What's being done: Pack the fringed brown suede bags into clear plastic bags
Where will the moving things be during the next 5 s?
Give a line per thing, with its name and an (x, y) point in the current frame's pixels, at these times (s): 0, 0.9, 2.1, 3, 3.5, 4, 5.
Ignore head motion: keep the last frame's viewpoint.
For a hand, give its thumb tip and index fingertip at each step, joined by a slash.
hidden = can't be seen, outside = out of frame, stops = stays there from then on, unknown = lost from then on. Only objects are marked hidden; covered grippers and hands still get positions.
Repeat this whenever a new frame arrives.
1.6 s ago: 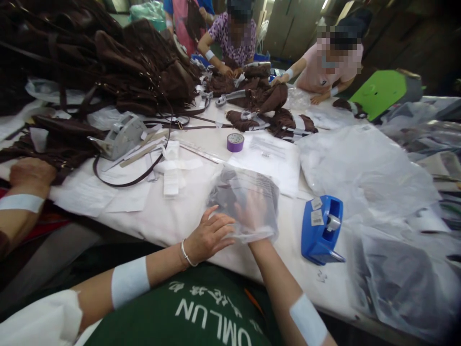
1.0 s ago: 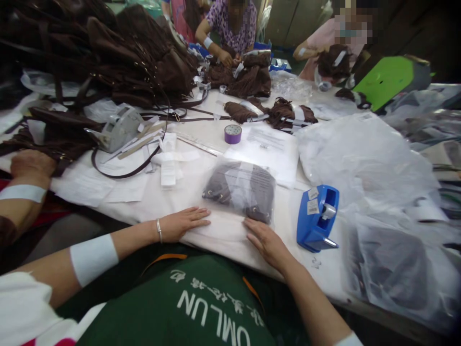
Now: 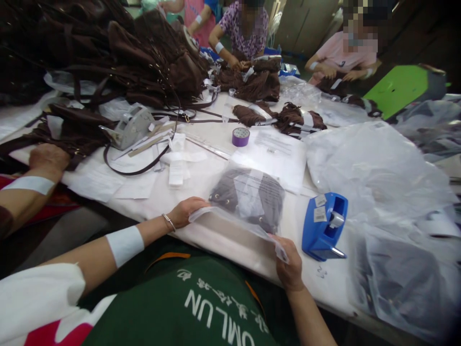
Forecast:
fringed brown suede bag: (249, 197) (244, 213) (240, 215) (228, 211) (219, 212) (223, 213) (295, 217)
clear plastic bag: (245, 207) (240, 219) (239, 219) (232, 218) (225, 218) (228, 220) (255, 204)
left hand: (201, 213)/(211, 209) (235, 216)/(230, 215) (234, 215)/(229, 214) (232, 216)/(228, 213) (212, 206)/(208, 201) (209, 204)/(207, 204) unknown
right hand: (277, 249)/(270, 240) (285, 241)/(279, 251) (343, 266)/(364, 266) (256, 216)/(258, 191) (236, 206)/(237, 210) (223, 198)/(229, 191) (310, 246)/(304, 215)

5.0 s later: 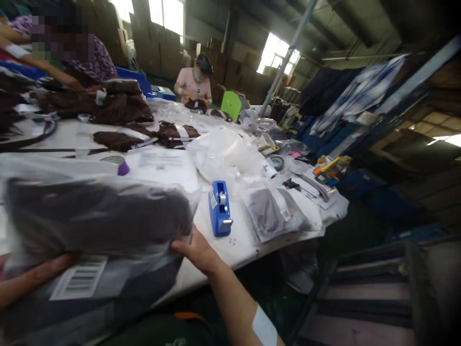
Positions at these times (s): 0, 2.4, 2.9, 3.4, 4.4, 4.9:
fringed brown suede bag: (97, 245) hidden hidden hidden (268, 207) (268, 207)
clear plastic bag: (97, 248) hidden hidden hidden (268, 207) (268, 207)
fringed brown suede bag: (176, 134) (176, 135) (177, 136) (154, 130) (115, 246) (132, 246)
right hand: (172, 246)/(176, 219) (184, 136)/(183, 139) (180, 135)/(183, 135) (167, 126)/(166, 126) (97, 266)/(89, 244) (144, 320)/(122, 325)

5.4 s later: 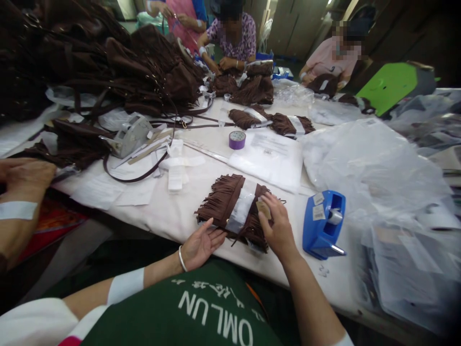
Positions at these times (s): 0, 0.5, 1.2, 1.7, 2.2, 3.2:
fringed brown suede bag: (240, 209) (239, 208) (237, 208) (241, 199) (233, 198) (229, 195)
left hand: (214, 219)/(222, 221) (213, 221)/(221, 224) (226, 233)/(237, 221) (226, 201)/(233, 187) (213, 180)/(219, 176) (209, 173)/(216, 173)
right hand: (259, 213)/(259, 197) (266, 238)/(266, 238) (281, 214)/(286, 208) (230, 212)/(234, 193) stops

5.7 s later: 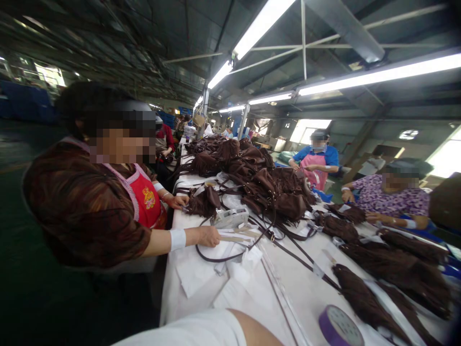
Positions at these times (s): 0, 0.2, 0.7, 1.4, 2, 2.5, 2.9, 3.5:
left hand: (216, 237)/(217, 240) (222, 242)/(224, 236) outside outside unknown

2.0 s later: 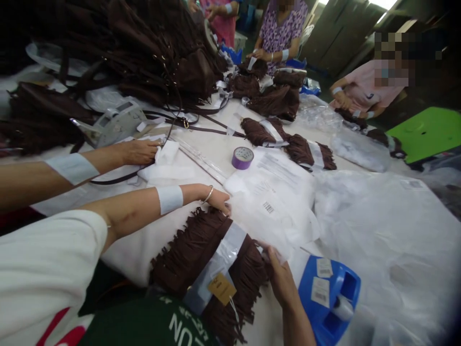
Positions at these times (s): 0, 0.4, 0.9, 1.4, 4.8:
fringed brown suede bag: (212, 269) (212, 269) (212, 269) (212, 269) (251, 263)
clear plastic bag: (268, 211) (244, 213) (237, 223) (229, 240) (249, 306)
right hand: (271, 247)/(258, 242) (270, 272)/(263, 263) (269, 277)/(263, 267) (266, 303)/(254, 298) unknown

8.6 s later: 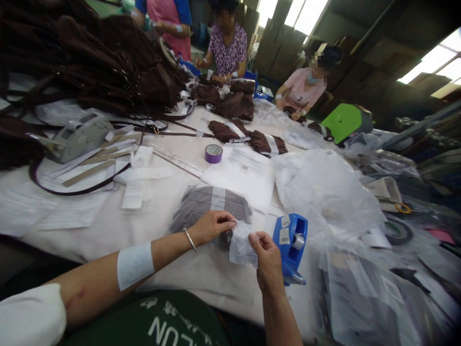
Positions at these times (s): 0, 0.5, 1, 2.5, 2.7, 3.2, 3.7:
fringed brown suede bag: (212, 213) (212, 213) (212, 213) (208, 228) (211, 218) (208, 229) (208, 229)
clear plastic bag: (207, 245) (207, 245) (207, 245) (206, 250) (206, 238) (199, 252) (201, 247)
small white packet: (241, 240) (238, 229) (241, 228) hidden hidden hidden hidden
small white packet: (246, 251) (337, 249) hidden hidden hidden hidden hidden
left hand: (237, 226)/(236, 227) (231, 213)/(224, 219) (227, 211)/(225, 217) (165, 281)/(184, 265) (141, 276)/(173, 269) (138, 281)/(165, 281) (156, 256)/(166, 252)
right hand: (252, 237)/(252, 241) (342, 235)/(346, 239) (321, 213)/(320, 211) (199, 246)/(207, 225) (206, 242)/(202, 224) outside/(191, 327) (230, 303)/(228, 279)

